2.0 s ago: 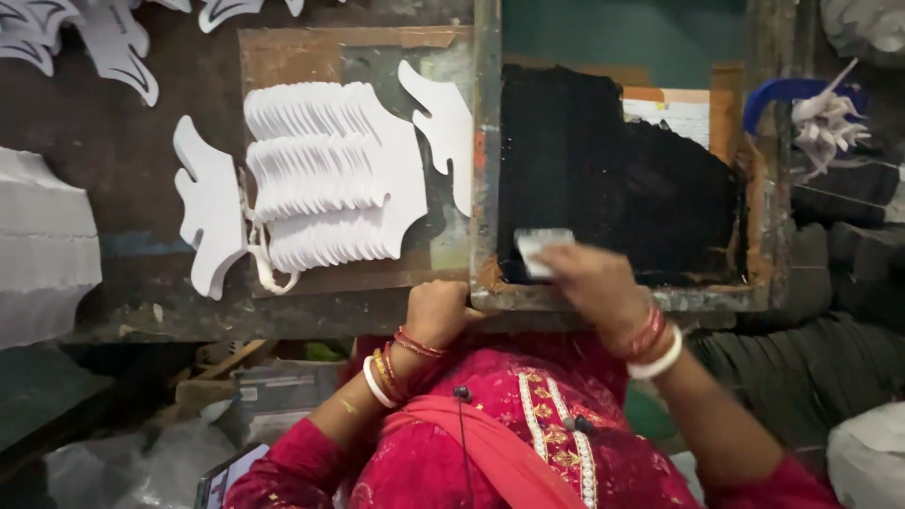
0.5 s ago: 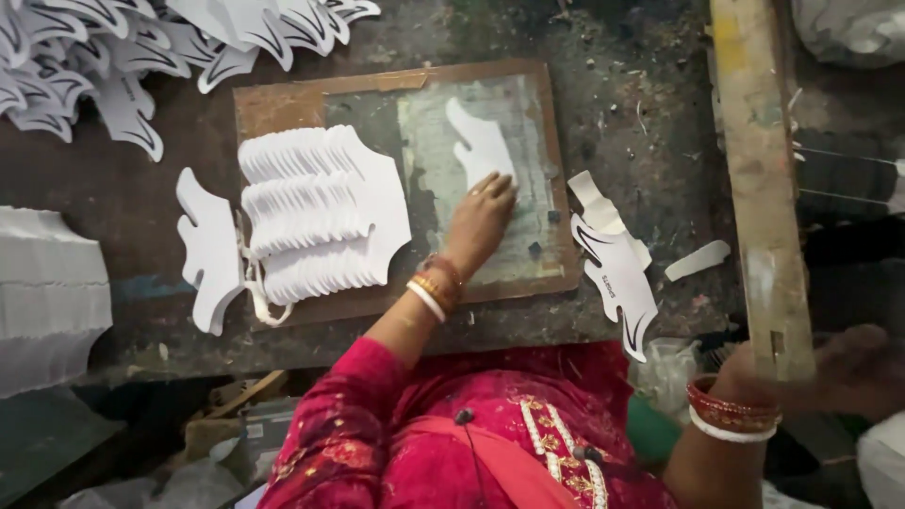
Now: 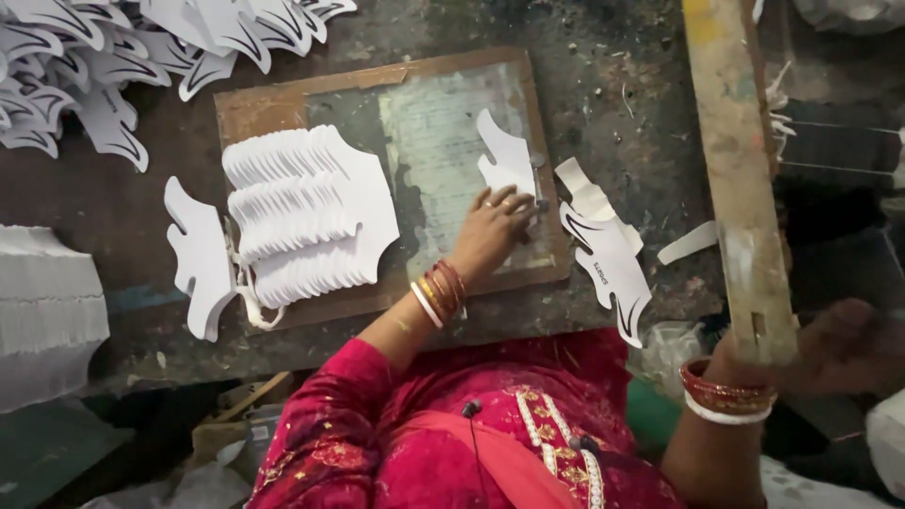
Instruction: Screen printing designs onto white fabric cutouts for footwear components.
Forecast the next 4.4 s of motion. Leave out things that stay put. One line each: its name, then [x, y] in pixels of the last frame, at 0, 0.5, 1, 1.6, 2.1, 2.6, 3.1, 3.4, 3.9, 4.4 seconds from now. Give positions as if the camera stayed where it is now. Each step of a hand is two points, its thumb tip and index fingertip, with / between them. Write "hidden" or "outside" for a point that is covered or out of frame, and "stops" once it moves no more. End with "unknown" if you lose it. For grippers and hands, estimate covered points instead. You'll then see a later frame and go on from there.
wooden screen printing frame: [738, 177] [612, 153] [582, 154] [600, 154] [752, 140] [773, 131] [792, 123] [768, 143] [784, 165] [780, 176]
small squeegee: hidden [584, 264] [492, 151] [600, 299] hidden hidden hidden hidden hidden hidden
white fabric cutout: [509, 173] hidden hidden [487, 197] [508, 186] [507, 170] [298, 22] hidden hidden hidden
white fabric cutout: hidden hidden hidden hidden hidden hidden hidden [367, 196] [370, 190] [466, 195]
left hand: [522, 234]/[536, 209] [502, 297]/[507, 285] [470, 330]/[448, 320] [513, 354]/[510, 323] [495, 170]/[494, 157] [493, 151]/[488, 144] [346, 28]/[319, 22] [406, 255]/[402, 225] [417, 240]/[403, 208] [487, 250]/[490, 229]
right hand: [830, 303]/[882, 318] [600, 279]/[591, 265] [495, 170]/[484, 158] [594, 297]/[599, 282] [814, 261]/[857, 247] unknown

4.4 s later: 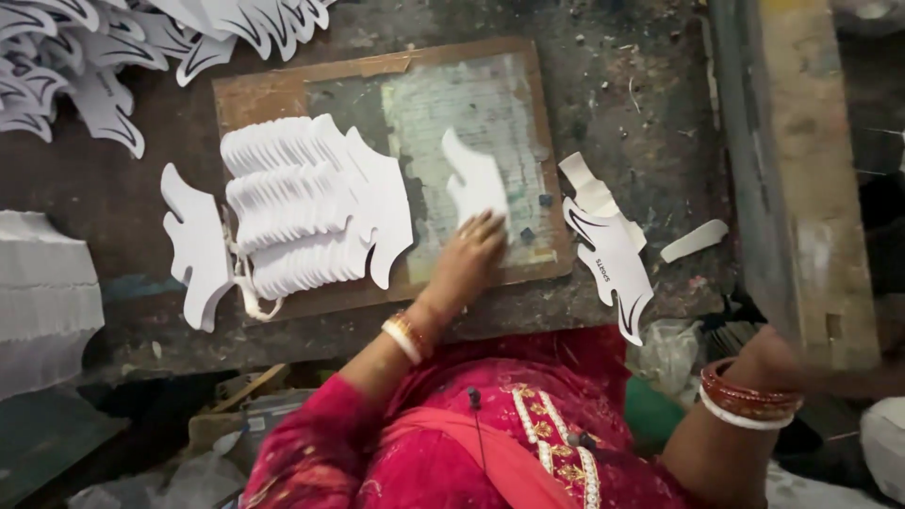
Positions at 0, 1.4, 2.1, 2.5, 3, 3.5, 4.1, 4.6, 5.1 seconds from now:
wooden screen printing frame: [795, 184] [592, 164] [587, 162] [589, 158] [694, 163] [770, 159] [766, 170] [757, 173] [594, 149]
small squeegee: hidden [608, 234] [510, 146] [548, 266] hidden hidden hidden hidden [526, 241]
white fabric cutout: [478, 191] hidden hidden hidden [522, 181] hidden hidden hidden hidden
white fabric cutout: [387, 205] [387, 205] [387, 205] [387, 205] [387, 205] [387, 205] [493, 128] [520, 168] hidden
left hand: [497, 247]/[501, 226] [483, 318]/[454, 316] [485, 323]/[455, 319] [484, 321]/[459, 314] [486, 199]/[481, 180] [359, 99]/[333, 78] [512, 184]/[520, 159] [528, 231]/[546, 207] [484, 311]/[466, 310]
right hand: [820, 298]/[892, 318] [592, 246]/[595, 230] [515, 156]/[504, 145] [561, 293]/[547, 267] [767, 302]/[793, 278] [804, 306]/[852, 298] [834, 304]/[874, 307] [823, 311]/[861, 304] [540, 259]/[522, 239]

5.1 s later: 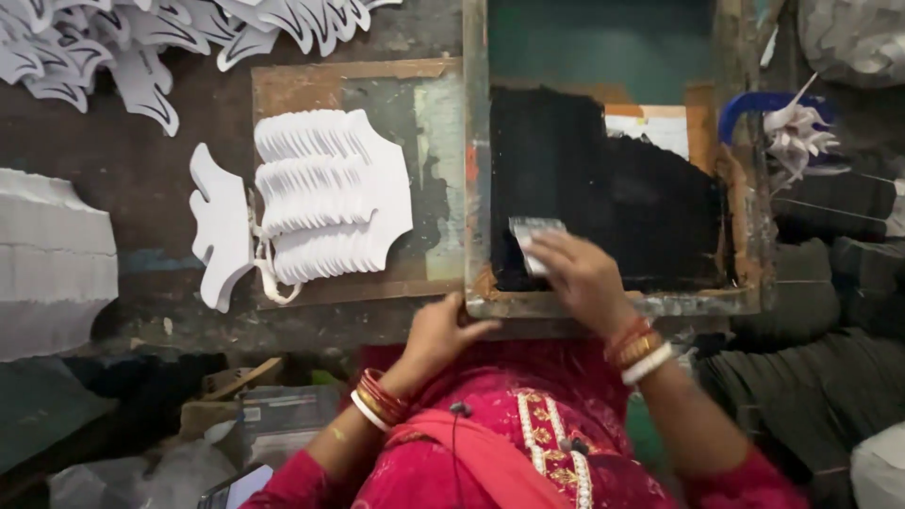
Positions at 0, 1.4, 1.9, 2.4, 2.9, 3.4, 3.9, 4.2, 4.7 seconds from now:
wooden screen printing frame: [612, 153] [818, 156] [821, 155] [848, 186] [833, 195] [622, 173] [612, 163] stops
small squeegee: [537, 242] hidden hidden hidden hidden [607, 264] [537, 180] [531, 125] [575, 266]
white fabric cutout: hidden hidden [381, 174] [534, 118] [538, 169] hidden hidden hidden hidden
left hand: [489, 309]/[470, 306] [532, 161]/[526, 142] [396, 207]/[385, 181] [543, 183]/[559, 160] [550, 237]/[561, 215] [490, 304]/[489, 304] [490, 317]/[460, 310] [488, 324]/[461, 315] [496, 323]/[467, 313]
right hand: [550, 260]/[534, 239] [844, 331]/[900, 324] [827, 332]/[863, 335] [842, 327]/[902, 351] [860, 325]/outside [631, 279]/[625, 260] [528, 185]/[531, 176] [536, 139]/[522, 121] [580, 291]/[575, 268]

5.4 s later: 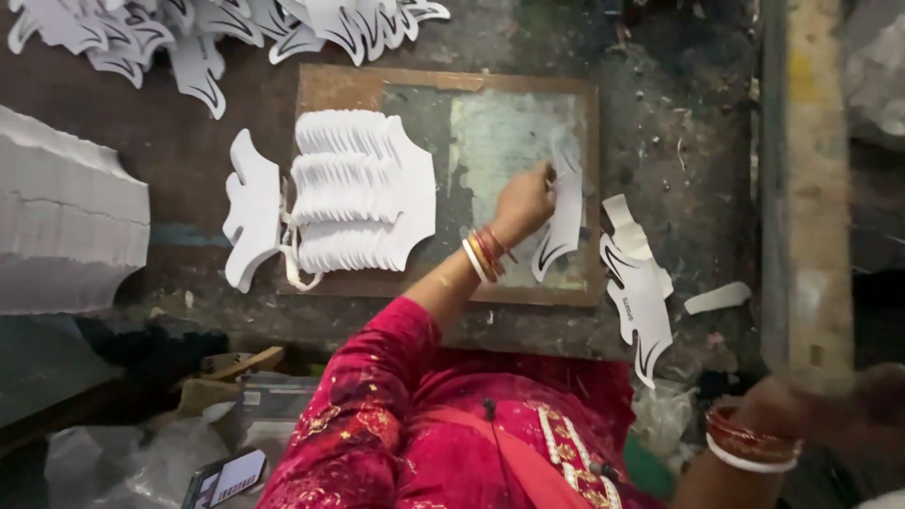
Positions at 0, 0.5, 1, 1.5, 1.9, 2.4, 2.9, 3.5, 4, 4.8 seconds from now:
wooden screen printing frame: [813, 195] [824, 215] [838, 240] [803, 248] [636, 189] [619, 185] [649, 179] [827, 202] [808, 209] [835, 228]
small squeegee: hidden hidden hidden hidden [567, 279] [542, 181] [601, 297] hidden hidden hidden
white fabric cutout: hidden [408, 192] [549, 152] [546, 195] hidden hidden hidden [552, 184] hidden hidden
white fabric cutout: hidden hidden hidden hidden hidden hidden hidden hidden [435, 211] [536, 156]
left hand: [547, 183]/[545, 169] [402, 192]/[399, 167] [554, 210]/[572, 189] [548, 257]/[565, 238] [511, 314]/[499, 299] [488, 335]/[460, 326] [527, 350]/[527, 331] [531, 167]/[529, 156] [441, 273]/[451, 247] [547, 207]/[554, 190]

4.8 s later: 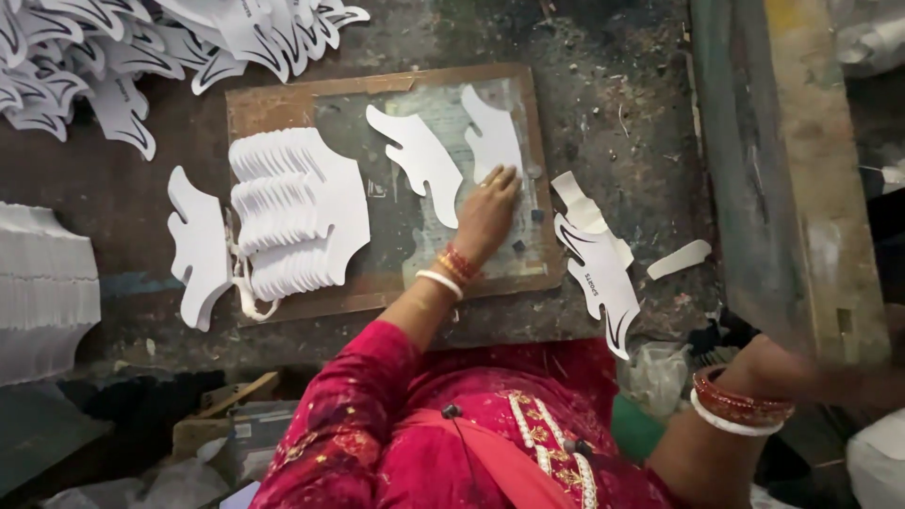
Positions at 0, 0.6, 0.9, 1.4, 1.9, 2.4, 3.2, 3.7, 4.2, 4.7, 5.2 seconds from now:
wooden screen printing frame: [795, 181] [787, 186] [677, 177] [583, 166] [583, 165] [739, 145] [786, 180] [779, 195] [682, 185] [585, 176] [583, 169]
small squeegee: hidden hidden hidden [499, 162] [520, 303] hidden hidden hidden hidden [571, 261] [496, 128]
white fabric cutout: [493, 146] [507, 175] [511, 186] [511, 186] [511, 186] [511, 186] hidden hidden hidden hidden hidden
white fabric cutout: [421, 158] [421, 158] [421, 158] [421, 158] [421, 158] [421, 158] [458, 122] [513, 175] [516, 190] stops
left hand: [513, 196]/[518, 178] [521, 235]/[531, 220] [528, 303]/[547, 288] [470, 335]/[449, 325] [474, 339]/[447, 326] [468, 182]/[470, 162] [494, 170]/[494, 157] [528, 233]/[537, 218] [549, 314]/[557, 305] [475, 326]/[448, 321] [471, 333]/[451, 328]
right hand: [843, 310]/[883, 308] [835, 291]/[880, 297] [721, 285]/[754, 268] [501, 179]/[489, 167] [537, 323]/[516, 304] [825, 298]/[858, 299] [798, 299]/[869, 312] [833, 316]/[881, 329] [746, 296]/[761, 280] [572, 265]/[574, 255] [500, 135]/[492, 122]

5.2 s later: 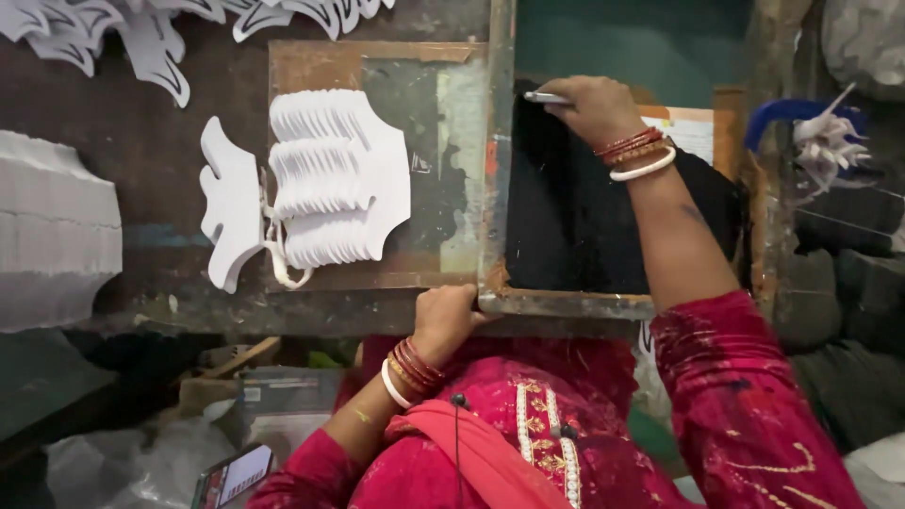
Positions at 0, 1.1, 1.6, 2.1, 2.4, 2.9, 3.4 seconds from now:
wooden screen printing frame: [636, 156] [814, 176] [843, 183] [869, 189] [866, 204] [845, 208] [645, 145]
small squeegee: [547, 99] hidden hidden hidden hidden hidden [559, 228]
white fabric cutout: hidden hidden hidden [488, 177] [549, 121] [556, 160] hidden
left hand: [491, 313]/[471, 305] [528, 161]/[521, 136] [364, 100]/[354, 93] [501, 242]/[507, 227] [562, 178]/[576, 161] [559, 232]/[577, 212] [505, 313]/[478, 282]
right hand: [551, 106]/[544, 92] [827, 343]/[876, 352] unknown

